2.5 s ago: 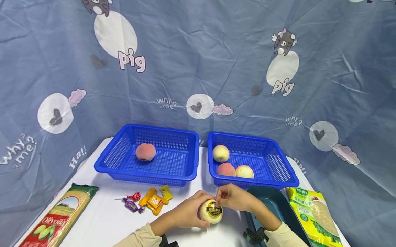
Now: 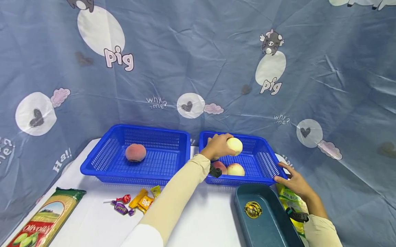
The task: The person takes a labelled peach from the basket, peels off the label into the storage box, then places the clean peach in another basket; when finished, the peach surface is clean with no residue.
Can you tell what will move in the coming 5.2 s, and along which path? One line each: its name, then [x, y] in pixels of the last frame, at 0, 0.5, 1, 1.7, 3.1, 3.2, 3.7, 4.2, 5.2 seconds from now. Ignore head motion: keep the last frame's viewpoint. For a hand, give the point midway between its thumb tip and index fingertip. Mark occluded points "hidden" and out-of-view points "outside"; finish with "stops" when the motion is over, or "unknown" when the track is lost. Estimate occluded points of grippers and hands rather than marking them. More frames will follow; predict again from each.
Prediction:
pale yellow peach: [234, 145] [233, 155] [228, 161] stops
pink and cream peach: [136, 152] [136, 152] [136, 152] [136, 152] [137, 154] [139, 154] [140, 155] [144, 154] [203, 217]
round black and gold label: hidden hidden hidden hidden hidden hidden hidden [138, 160] [200, 226]
left hand: [230, 146] [228, 155] [223, 151] [96, 158] [85, 168] stops
right hand: [272, 170] [272, 171] [273, 171] [265, 154] [136, 154] [139, 153] [137, 154] [140, 151] [198, 212]

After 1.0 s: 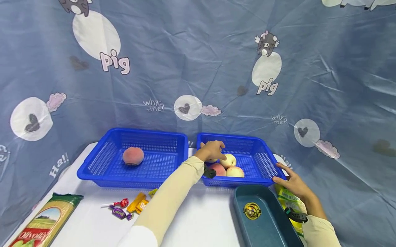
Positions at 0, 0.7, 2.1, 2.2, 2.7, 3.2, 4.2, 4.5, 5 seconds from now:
pink and cream peach: [133, 156] [133, 156] [135, 157] [137, 157] [138, 158] [142, 157] [202, 220] [202, 214] [202, 210]
round black and gold label: hidden hidden hidden hidden hidden [136, 163] [199, 229] [203, 218] [203, 209]
left hand: [221, 152] [93, 162] [82, 172] [82, 172] [81, 172] [81, 172] [82, 170] [102, 164] [194, 209]
right hand: [271, 171] [263, 155] [134, 157] [137, 156] [134, 157] [138, 154] [197, 214] [201, 202] [203, 202]

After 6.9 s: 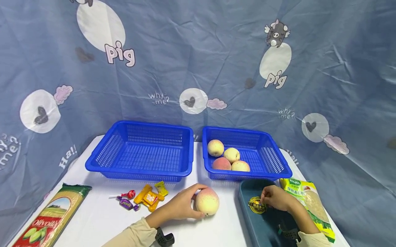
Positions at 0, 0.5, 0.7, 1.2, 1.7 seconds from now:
pink and cream peach: [207, 202] [218, 191] [233, 164] [254, 145] [261, 160]
left hand: [203, 202] [213, 189] [227, 165] [249, 145] [255, 159]
right hand: [258, 201] [273, 166] [277, 166] [279, 169] [280, 169]

